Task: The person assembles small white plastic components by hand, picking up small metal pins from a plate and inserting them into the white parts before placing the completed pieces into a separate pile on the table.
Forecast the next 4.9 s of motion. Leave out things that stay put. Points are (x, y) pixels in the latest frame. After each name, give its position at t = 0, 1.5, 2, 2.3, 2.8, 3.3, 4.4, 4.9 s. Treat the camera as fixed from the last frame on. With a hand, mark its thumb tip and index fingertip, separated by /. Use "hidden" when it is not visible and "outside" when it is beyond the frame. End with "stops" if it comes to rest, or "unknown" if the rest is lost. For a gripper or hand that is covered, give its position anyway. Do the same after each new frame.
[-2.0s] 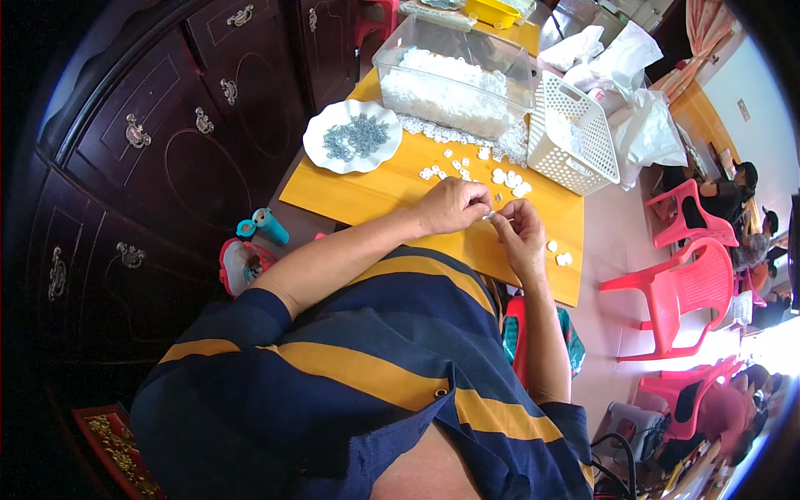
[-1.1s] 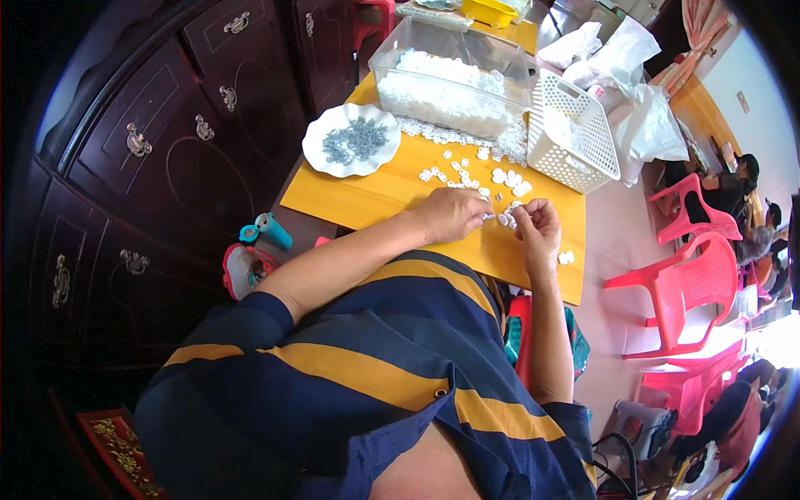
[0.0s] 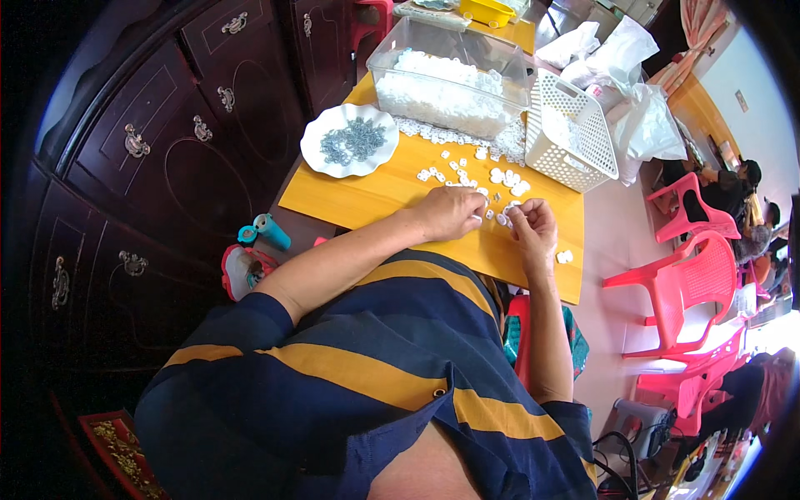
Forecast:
small white slotted plastic piece: hidden (494, 199) (494, 202) (494, 203) (498, 203) (502, 208) (503, 208) (500, 216)
left hand: (478, 220)/(476, 214) (492, 204)/(500, 196) (496, 199)/(499, 195) (495, 200)/(494, 203) (498, 200)/(502, 199) (501, 206)/(506, 203) (500, 204)/(506, 199) (498, 215)/(502, 210)
right hand: (511, 209)/(521, 210) (510, 213)/(510, 210) (511, 213)/(512, 209) (510, 214)/(510, 210) (509, 214)/(509, 211) (508, 214)/(509, 211) (508, 215)/(509, 210) (502, 220)/(505, 217)

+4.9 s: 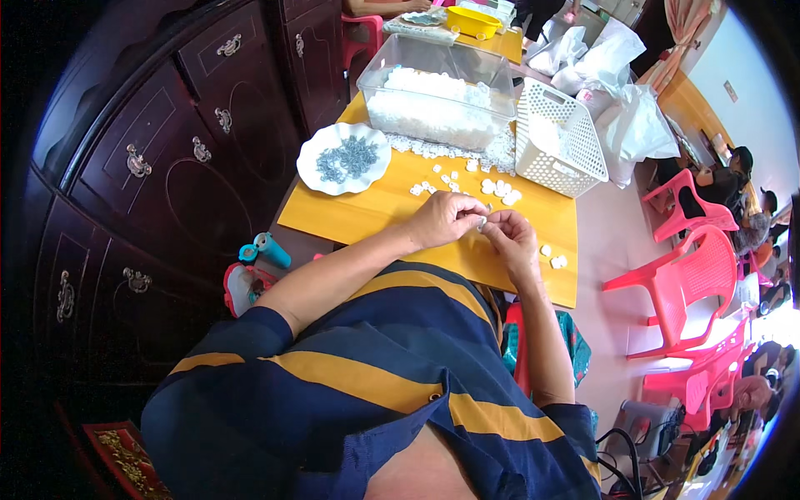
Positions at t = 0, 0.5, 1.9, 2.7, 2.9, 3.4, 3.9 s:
right hand: (485, 225)/(489, 222) (491, 216)/(498, 215) (499, 212)/(502, 212) stops

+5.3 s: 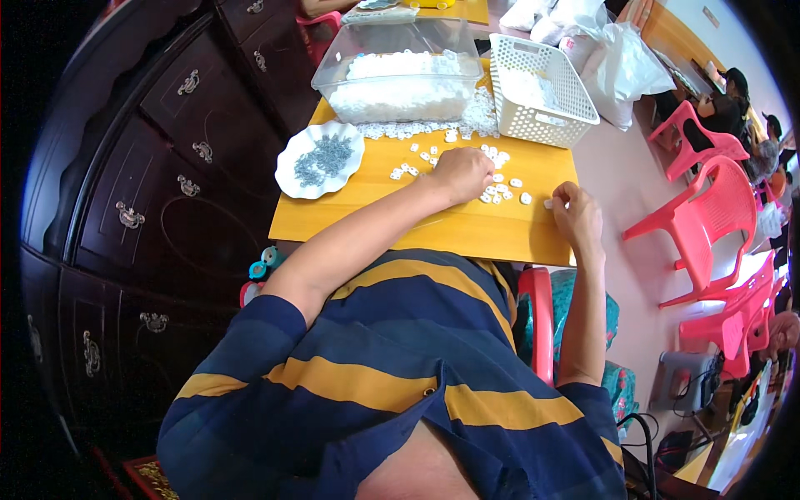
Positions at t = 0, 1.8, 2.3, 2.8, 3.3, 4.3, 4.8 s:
round white plastic cap: hidden hidden hidden (475, 189) (464, 189) (457, 193) (457, 194)
left hand: (488, 179)/(484, 179) (469, 182)/(472, 182) (462, 189)/(463, 187) (455, 184)/(458, 183) (457, 183)/(462, 182) (448, 187)/(453, 187) (452, 188)/(458, 188)
right hand: (558, 199)/(558, 198) (518, 194)/(529, 198) (509, 194)/(518, 194) (480, 190)/(477, 186) (470, 191)/(471, 189) (464, 193)/(465, 190) (464, 194)/(464, 191)

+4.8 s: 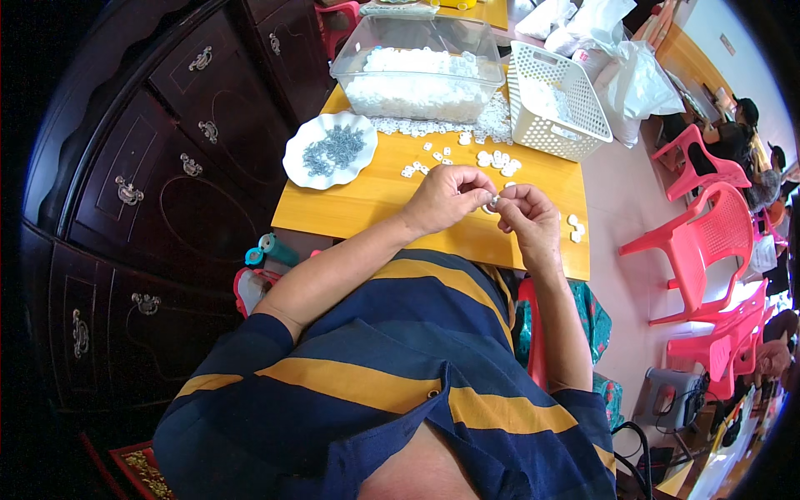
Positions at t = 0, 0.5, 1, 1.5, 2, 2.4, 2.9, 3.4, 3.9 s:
left hand: (489, 194)/(494, 193) (486, 193)/(489, 194) (483, 199)/(484, 200) (483, 201)/(483, 201) (476, 200)/(476, 198) (481, 195)/(483, 195) (453, 203)/(453, 199) (431, 232)/(428, 228) (456, 205)/(451, 201)

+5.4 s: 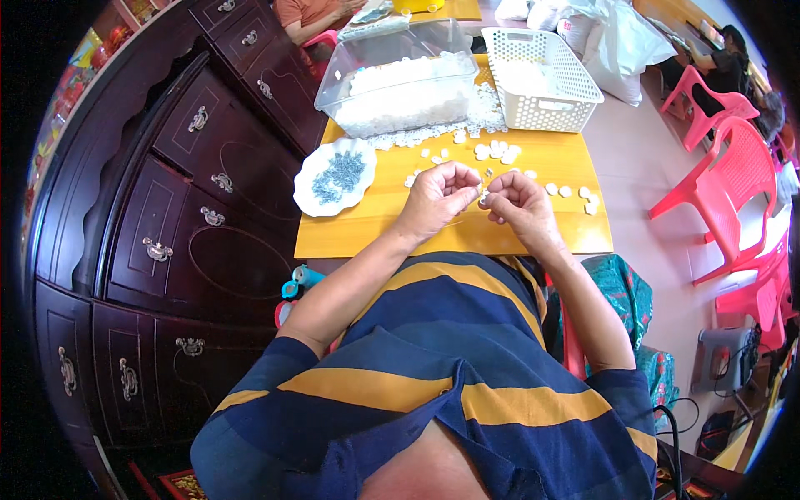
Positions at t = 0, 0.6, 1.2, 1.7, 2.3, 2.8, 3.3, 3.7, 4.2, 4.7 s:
round white plastic cap: (484, 200) (483, 198) (474, 202) (474, 201) (473, 202) (469, 207) (457, 213) (458, 211) (481, 194) (499, 185)
small metal spring pin: (481, 192) (482, 195) (474, 198) (472, 198) (471, 199) (468, 205) (457, 212) (458, 210) hidden hidden
left hand: (477, 190)/(477, 185) (476, 194)/(478, 188) (469, 196)/(471, 193) (466, 197)/(468, 192) (465, 199)/(466, 192) (463, 203)/(465, 200) (458, 212)/(458, 208) (452, 208)/(458, 200) (451, 208)/(456, 200) (473, 203)/(475, 197)
right hand: (488, 198)/(488, 191) (488, 197)/(489, 193) (478, 204)/(481, 201) (477, 205)/(480, 200) (476, 206)/(479, 200) (473, 206)/(478, 205) (462, 216)/(466, 216) (462, 211)/(467, 210) (488, 191)/(492, 187) (507, 180)/(510, 177)

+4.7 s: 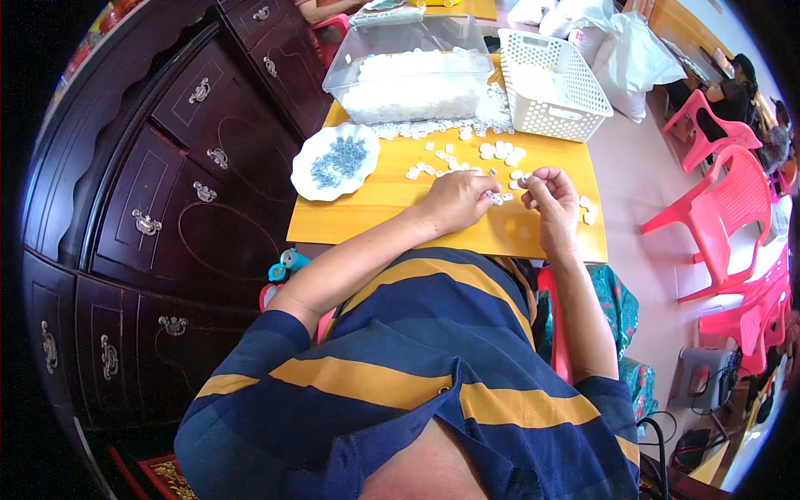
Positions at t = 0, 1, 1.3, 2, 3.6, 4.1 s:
round white plastic cap: (522, 182) (517, 188) (518, 189) (512, 188) (479, 198) (477, 203)
left hand: (492, 197)/(494, 192) (501, 212)/(496, 207) (498, 211)/(496, 208) (472, 204)/(478, 198) stops
right hand: (531, 179)/(534, 176) (525, 184)/(530, 180) (526, 185)/(530, 182) (522, 184)/(524, 182) (485, 203)/(486, 200) (480, 205)/(480, 201)

